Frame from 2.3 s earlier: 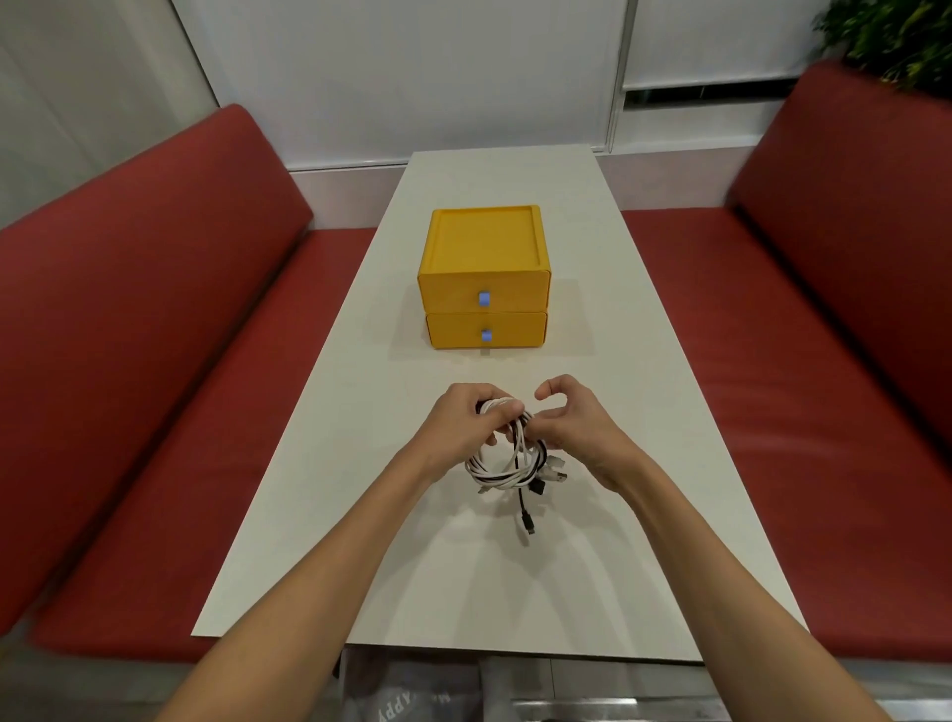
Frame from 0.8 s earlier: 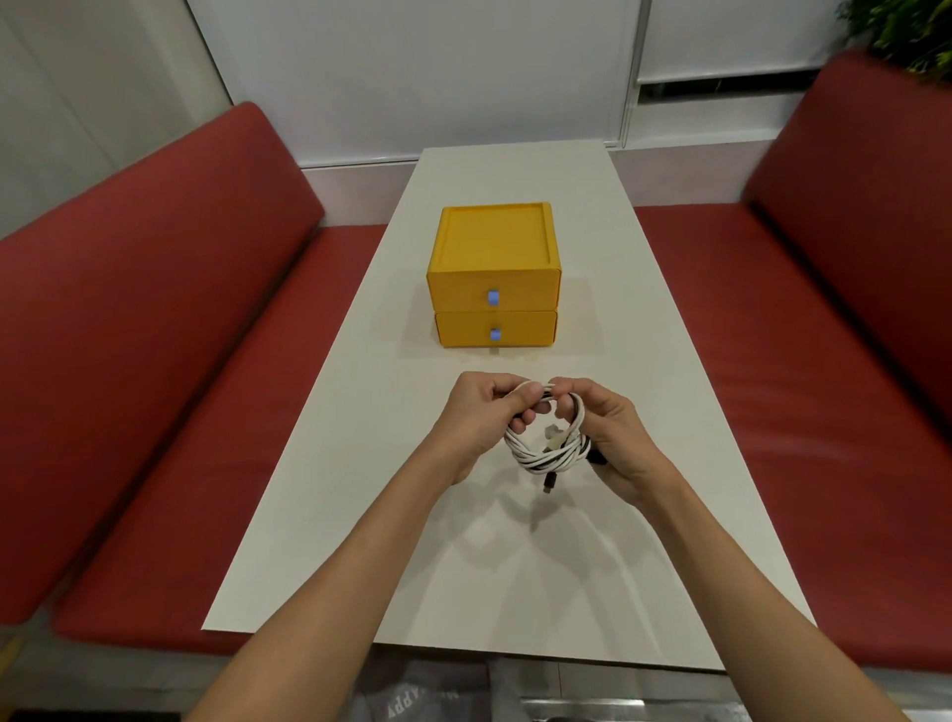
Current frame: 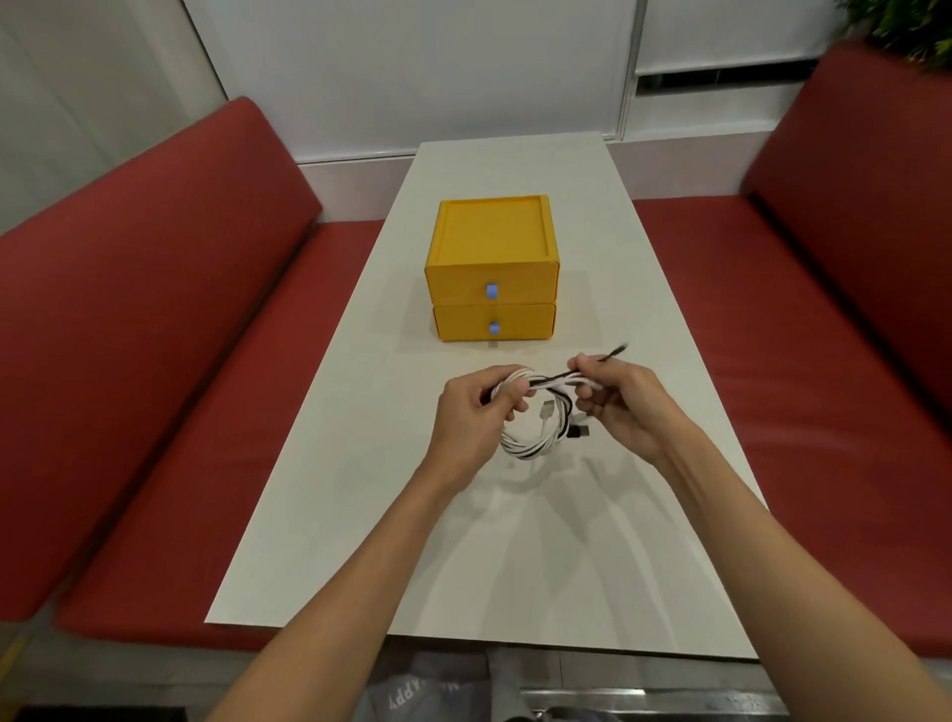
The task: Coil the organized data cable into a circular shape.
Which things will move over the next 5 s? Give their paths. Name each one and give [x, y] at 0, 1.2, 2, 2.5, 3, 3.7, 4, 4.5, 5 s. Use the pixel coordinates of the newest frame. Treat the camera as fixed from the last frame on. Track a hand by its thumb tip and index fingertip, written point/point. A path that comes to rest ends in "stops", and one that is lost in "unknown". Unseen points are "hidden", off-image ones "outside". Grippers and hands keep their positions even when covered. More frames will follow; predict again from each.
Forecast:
black and white data cable bundle: [535, 412] [534, 427] [531, 429] [530, 433] [548, 445] [549, 444] [555, 440] [551, 426] [553, 420]
left hand: [521, 378]/[532, 375] [507, 388]/[523, 409] [513, 367]/[518, 393] [524, 385]/[520, 392] [517, 425]/[542, 428] [538, 436]/[548, 432] [543, 432]/[555, 433] [544, 402]/[549, 410] [560, 414]/[548, 391]
right hand: [572, 367]/[565, 372] [550, 384]/[533, 400] [543, 404]/[531, 386] [544, 412]/[530, 397] [546, 404]/[534, 404] [551, 399]/[544, 405] [555, 395]/[559, 391] [560, 399]/[554, 373] [567, 392]/[554, 376]

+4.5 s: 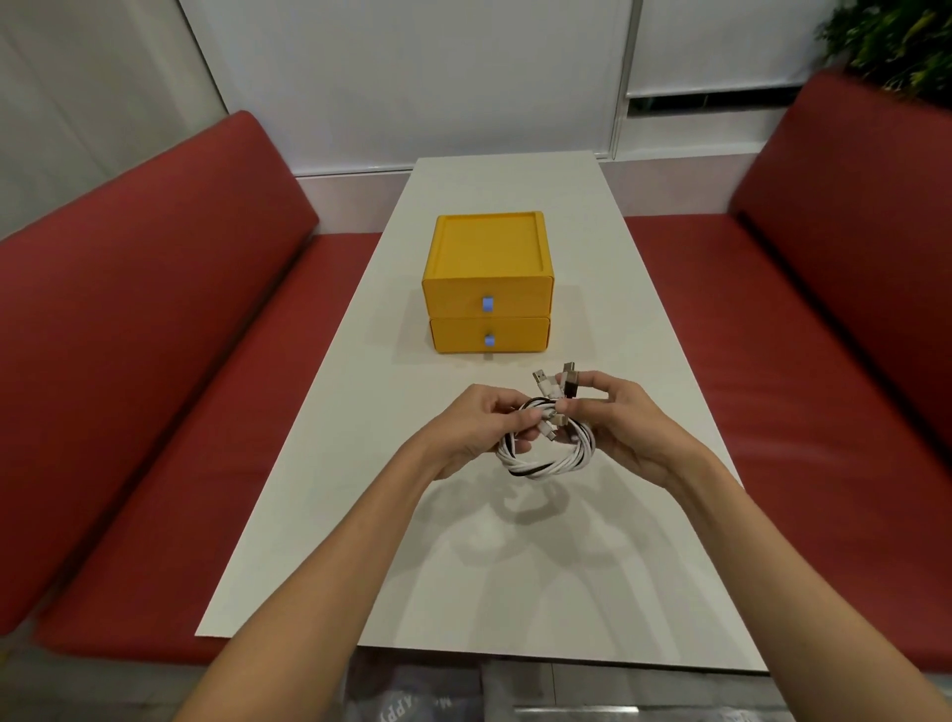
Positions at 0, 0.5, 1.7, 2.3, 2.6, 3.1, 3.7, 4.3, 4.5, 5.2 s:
black and white data cable bundle: [546, 438] [548, 431] [554, 420] [551, 441] [550, 456] [544, 453] [561, 444] [572, 452] [578, 460] [591, 437]
left hand: [539, 414]/[544, 422] [555, 425]/[544, 403] [554, 403]/[547, 398] [546, 427]/[543, 413] [555, 431]/[551, 423] [540, 423]/[539, 425] [564, 421]/[558, 410] [586, 421]/[580, 423] [588, 434]/[584, 431] [588, 422]/[582, 417]
right hand: [555, 410]/[550, 385] [562, 404]/[549, 388] [573, 421]/[565, 384] [582, 447]/[566, 405] [577, 459]/[568, 419] [551, 452]/[553, 410] [579, 411]/[570, 403] [586, 437]/[592, 410] [594, 451]/[596, 421] [610, 423]/[605, 409]

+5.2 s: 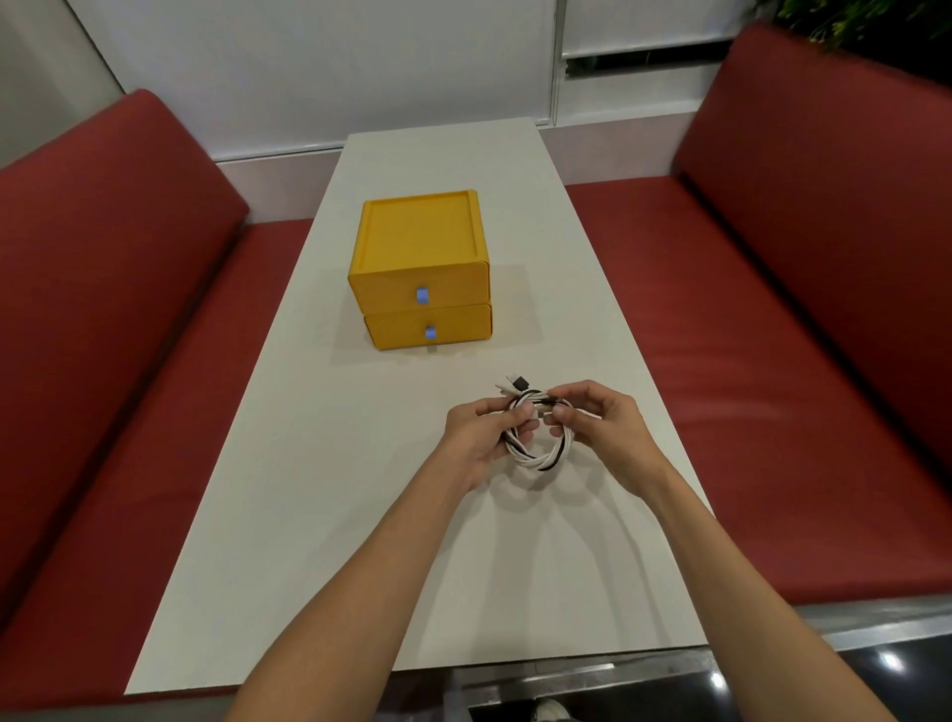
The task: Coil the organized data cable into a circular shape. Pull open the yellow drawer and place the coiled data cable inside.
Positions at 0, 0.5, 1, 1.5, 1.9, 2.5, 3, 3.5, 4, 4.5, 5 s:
black and white data cable bundle: [537, 429] [550, 412] [544, 418] [559, 450] [566, 458] stops
yellow drawer with blue knob: [428, 326] [428, 326] [428, 326] [428, 326] [428, 326] [428, 326] [428, 326] [428, 326] [424, 322] [428, 336] [431, 372]
left hand: [533, 414]/[527, 409] [548, 417]/[534, 403] [553, 454]/[532, 436] [537, 434]/[538, 443] [551, 450]/[533, 452] [543, 441]/[539, 434] [519, 417]/[524, 412] [438, 352]/[442, 351] [431, 319]/[438, 336] [433, 341]/[442, 351] [436, 388]/[447, 406]
right hand: [554, 413]/[549, 399] [556, 388]/[572, 383] [550, 403]/[572, 395] [574, 429]/[577, 419] [584, 438]/[582, 429] [591, 438]/[587, 438] [605, 414]/[584, 412] [504, 287]/[479, 255] [470, 263]/[450, 254] [477, 271]/[455, 263] [470, 264]/[447, 247]

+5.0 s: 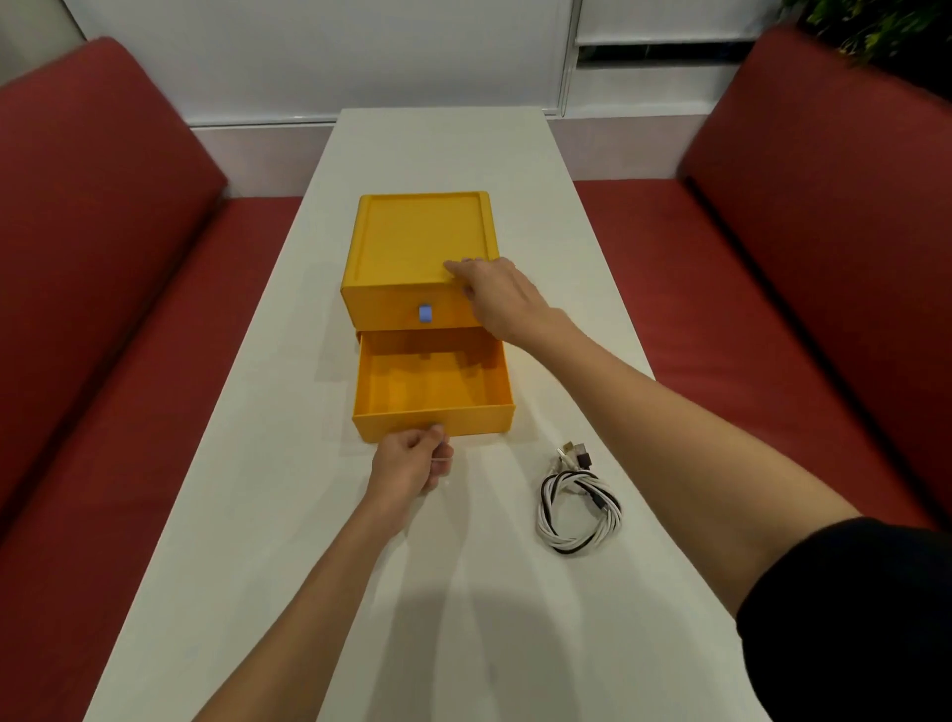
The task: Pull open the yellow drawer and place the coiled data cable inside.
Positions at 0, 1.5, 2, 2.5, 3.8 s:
black and white data cable bundle: [577, 509] [452, 351] [431, 383] [436, 385] hidden
yellow drawer with blue knob: [433, 405] [432, 413] [432, 413] [432, 413] [437, 358]
left hand: [438, 422]/[448, 443] [437, 327]/[435, 314] [424, 374]/[420, 364] [423, 376]/[414, 372] [430, 367]/[408, 273]
right hand: [482, 282]/[456, 259] [463, 338]/[479, 327] [454, 378]/[456, 366] [451, 379]/[455, 368] [470, 289]/[430, 265]

